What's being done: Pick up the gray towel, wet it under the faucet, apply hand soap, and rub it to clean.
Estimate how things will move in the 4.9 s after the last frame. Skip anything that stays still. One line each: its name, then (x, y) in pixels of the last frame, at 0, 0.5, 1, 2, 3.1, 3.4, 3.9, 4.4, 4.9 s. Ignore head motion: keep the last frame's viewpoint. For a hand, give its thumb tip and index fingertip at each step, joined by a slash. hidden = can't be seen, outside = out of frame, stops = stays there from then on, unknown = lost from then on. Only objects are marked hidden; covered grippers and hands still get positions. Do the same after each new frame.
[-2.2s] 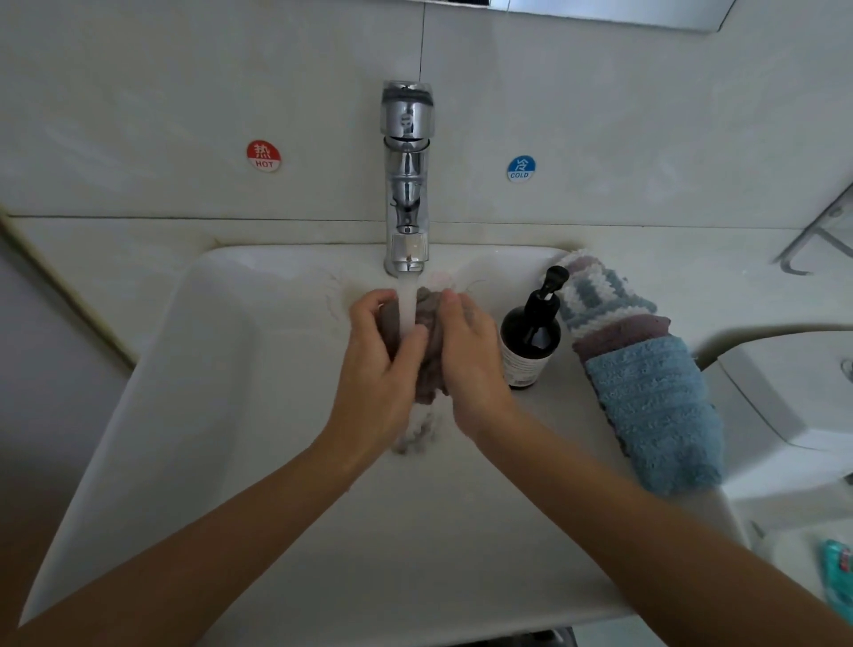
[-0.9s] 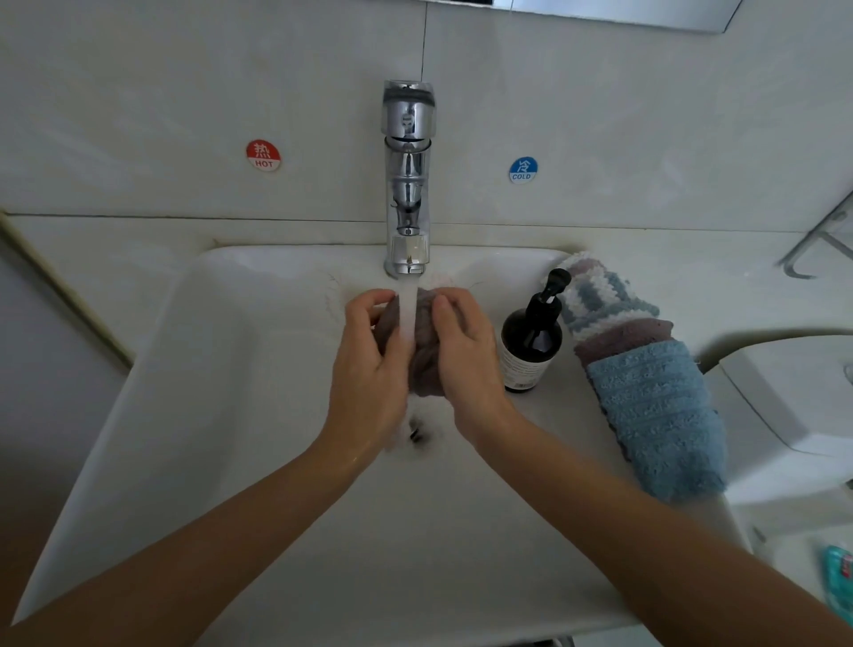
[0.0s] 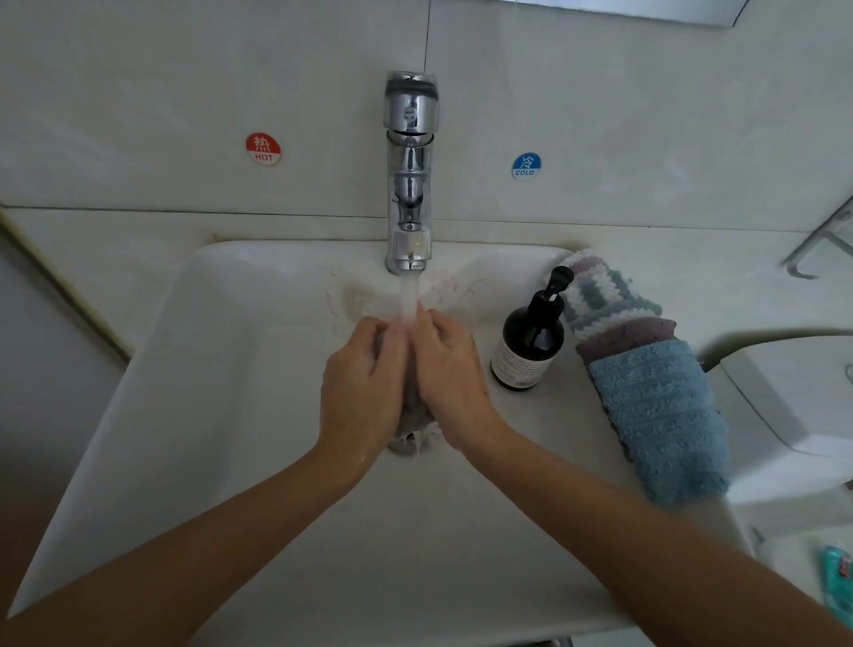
gray towel: (412, 395) (387, 346) (413, 331) (413, 322) (419, 353) (433, 315) (419, 363) (409, 342) (417, 331)
left hand: (395, 315)/(409, 342) (347, 289)/(365, 322) (399, 335)/(404, 285) (404, 311)/(386, 269) (411, 283)/(412, 303) (417, 266)/(420, 295) (410, 300)/(417, 334) (379, 294)/(410, 316) (404, 284)/(416, 299)
right hand: (408, 298)/(395, 342) (383, 314)/(396, 305) (416, 350)/(396, 302) (421, 312)/(413, 285) (415, 278)/(398, 304) (432, 296)/(430, 281) (425, 287)/(397, 326) (403, 294)/(415, 296) (433, 299)/(404, 307)

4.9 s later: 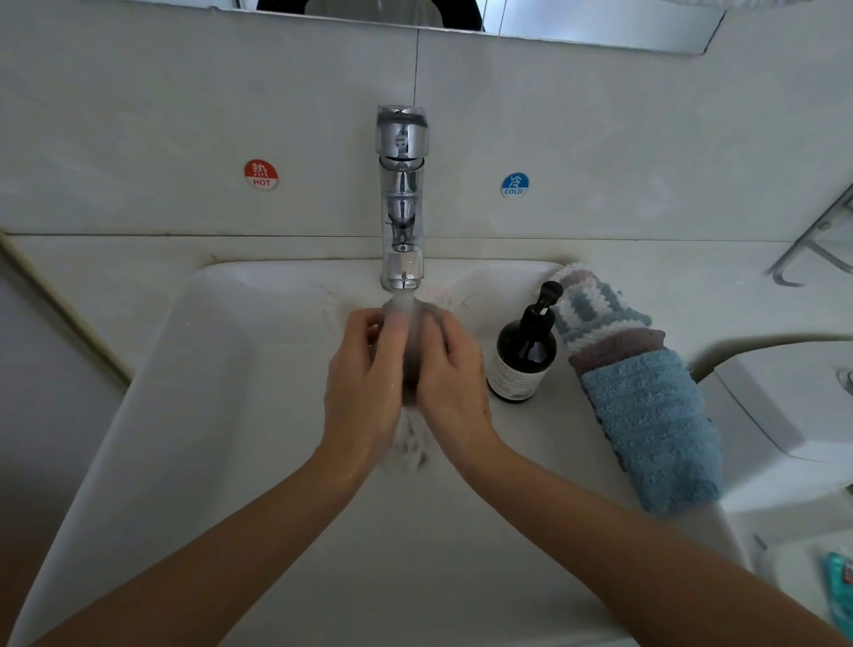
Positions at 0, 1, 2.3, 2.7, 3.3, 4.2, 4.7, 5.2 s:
gray towel: (412, 347) (406, 371) (408, 356) (408, 376) (397, 368) (411, 374) (396, 351) (422, 342)
left hand: (398, 303)/(410, 316) (385, 312)/(420, 336) (384, 305)/(389, 313) (398, 313)/(406, 330) (364, 287)/(389, 321) (398, 314)/(419, 346) (377, 300)/(386, 326) (404, 302)/(411, 315)
right hand: (426, 315)/(399, 324) (405, 313)/(384, 353) (413, 318)/(413, 308) (409, 310)/(398, 343) (372, 327)/(378, 350) (417, 306)/(397, 355) (390, 309)/(371, 328) (415, 310)/(412, 302)

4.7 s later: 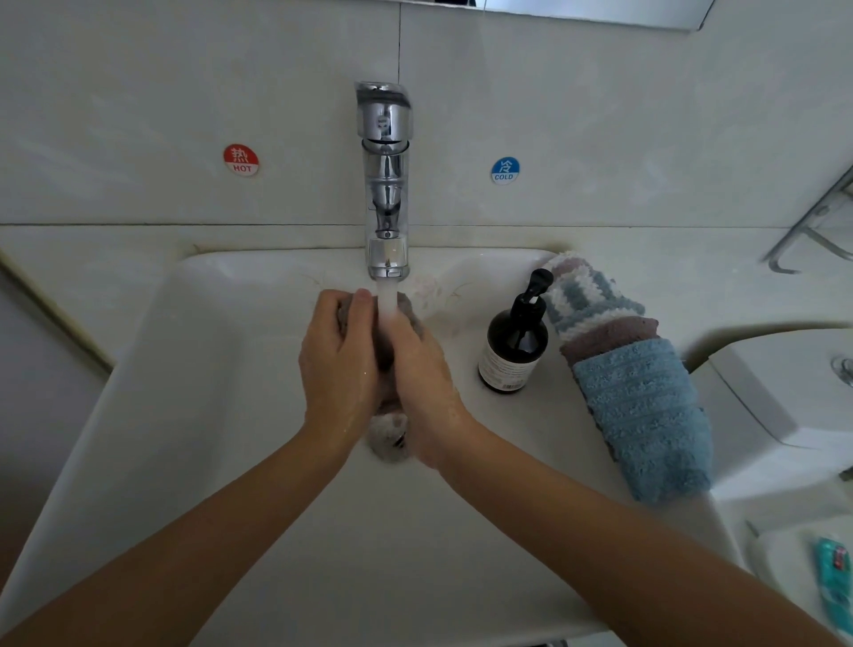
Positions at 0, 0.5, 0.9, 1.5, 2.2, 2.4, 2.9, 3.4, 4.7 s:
gray towel: (382, 341) (409, 333) (410, 344) (391, 363) (408, 328) (404, 343) (404, 383) (406, 344) (409, 349)
left hand: (363, 289)/(372, 316) (388, 291)/(398, 305) (401, 293)/(421, 318) (376, 294)/(396, 335) (394, 304)/(380, 283) (388, 308)/(390, 295) (381, 306)/(403, 338) (406, 289)/(418, 322) (399, 299)/(398, 321)
right hand: (375, 299)/(358, 318) (402, 300)/(398, 292) (413, 300)/(408, 292) (389, 292)/(373, 329) (415, 317)/(407, 302) (406, 287)/(385, 313) (390, 296)/(366, 332) (410, 295)/(398, 319) (415, 288)/(394, 323)

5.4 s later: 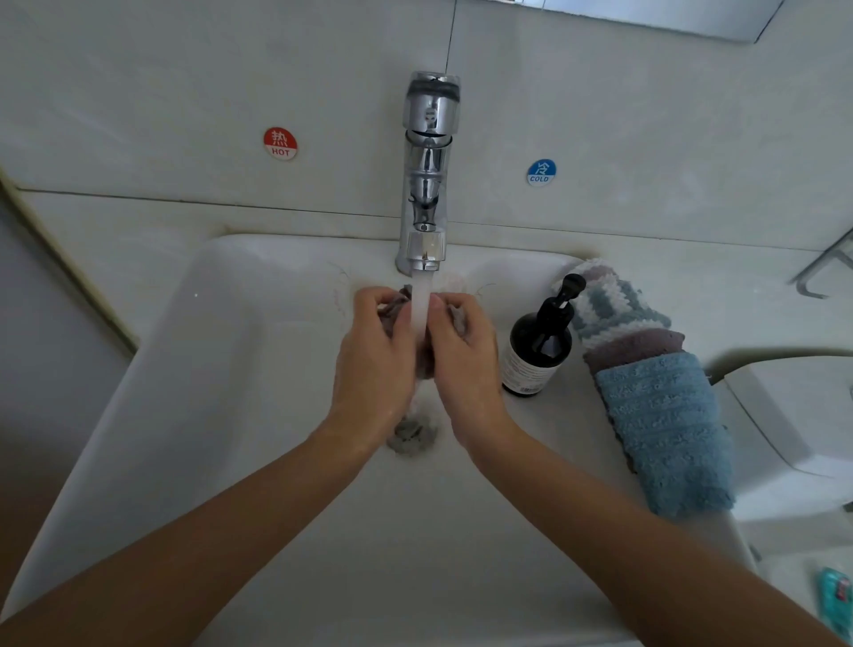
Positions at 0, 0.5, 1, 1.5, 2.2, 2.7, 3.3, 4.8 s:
gray towel: (421, 334) (405, 358) (427, 346) (422, 386) (419, 334) (422, 370) (421, 378) (408, 353)
left hand: (406, 299)/(406, 298) (368, 317)/(390, 312) (410, 295)/(413, 295) (409, 306)/(433, 341) (410, 332)/(413, 287) (407, 300)/(420, 319) (401, 311)/(410, 353) (385, 284)/(400, 322)
right hand: (426, 294)/(417, 305) (409, 290)/(390, 321) (429, 299)/(414, 305) (414, 303)/(388, 337) (428, 322)/(410, 316) (406, 312)/(388, 327) (420, 296)/(402, 331) (400, 413)/(427, 265)

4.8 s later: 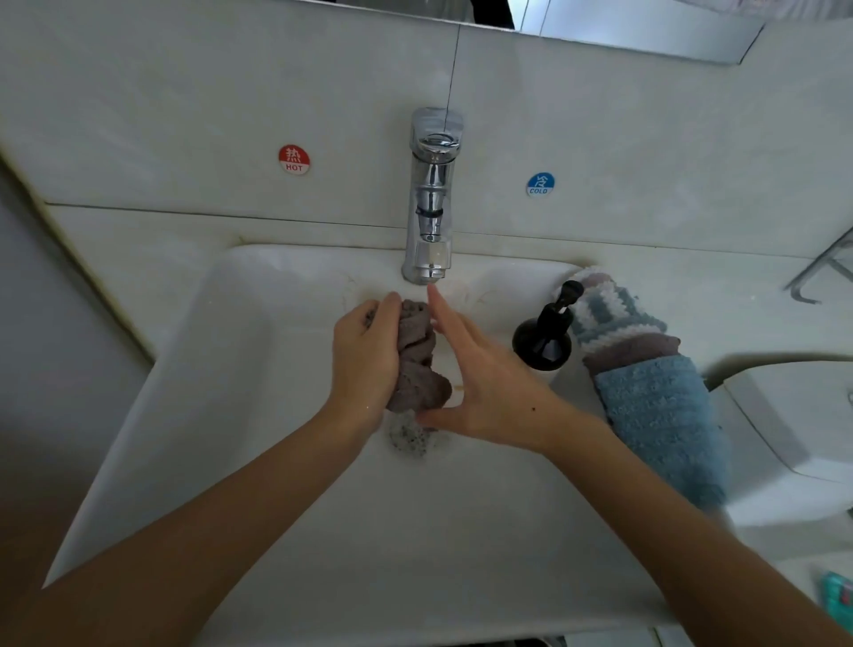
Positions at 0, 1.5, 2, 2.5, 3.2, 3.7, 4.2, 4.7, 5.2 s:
gray towel: (414, 358) (420, 343) (422, 348) (417, 332) (422, 338) (453, 347) (435, 331) (423, 298) (382, 292)
left hand: (393, 292)/(406, 328) (407, 296)/(414, 337) (413, 301)/(439, 346) (436, 310)/(432, 317) (433, 312)/(445, 366) (459, 312)/(444, 323) (447, 273)/(454, 241) (343, 190)/(375, 200) (287, 150)/(330, 159)
right hand: (408, 414)/(433, 273) (419, 336)/(397, 329) (425, 301)/(412, 341) (445, 305)/(430, 335) (446, 316)/(435, 361) (475, 284)/(459, 329) (448, 310)/(463, 317) (519, 211)/(510, 255) (484, 309)/(481, 322)

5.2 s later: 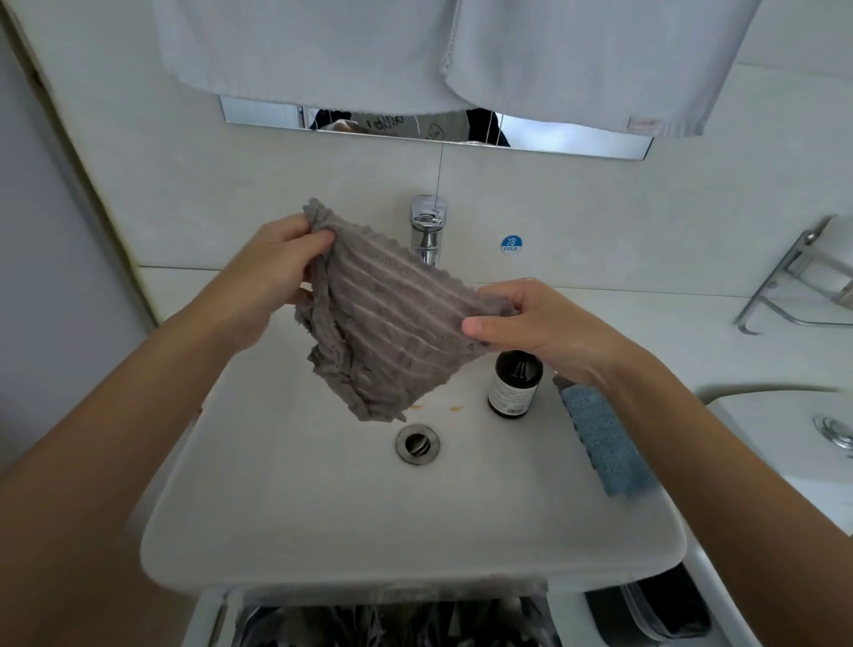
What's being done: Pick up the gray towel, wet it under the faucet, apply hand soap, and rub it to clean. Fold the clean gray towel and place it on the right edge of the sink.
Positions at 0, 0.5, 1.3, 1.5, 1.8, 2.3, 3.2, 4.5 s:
gray towel: (389, 317) (414, 329) (417, 358) (405, 346) (415, 318) (410, 321) (433, 349) (604, 394)
left hand: (330, 229)/(356, 233) (338, 257)/(360, 263) (332, 302)/(351, 238) (318, 289)/(353, 261) (318, 252)/(346, 243) (327, 291)/(345, 259) (357, 291)/(354, 306) (570, 357)/(568, 357)
right hand: (457, 327)/(456, 335) (488, 263)/(469, 287) (501, 306)/(507, 250) (503, 317)/(479, 280) (502, 274)/(506, 260) (518, 316)/(497, 278) (534, 284)/(524, 311) (636, 338)/(623, 347)

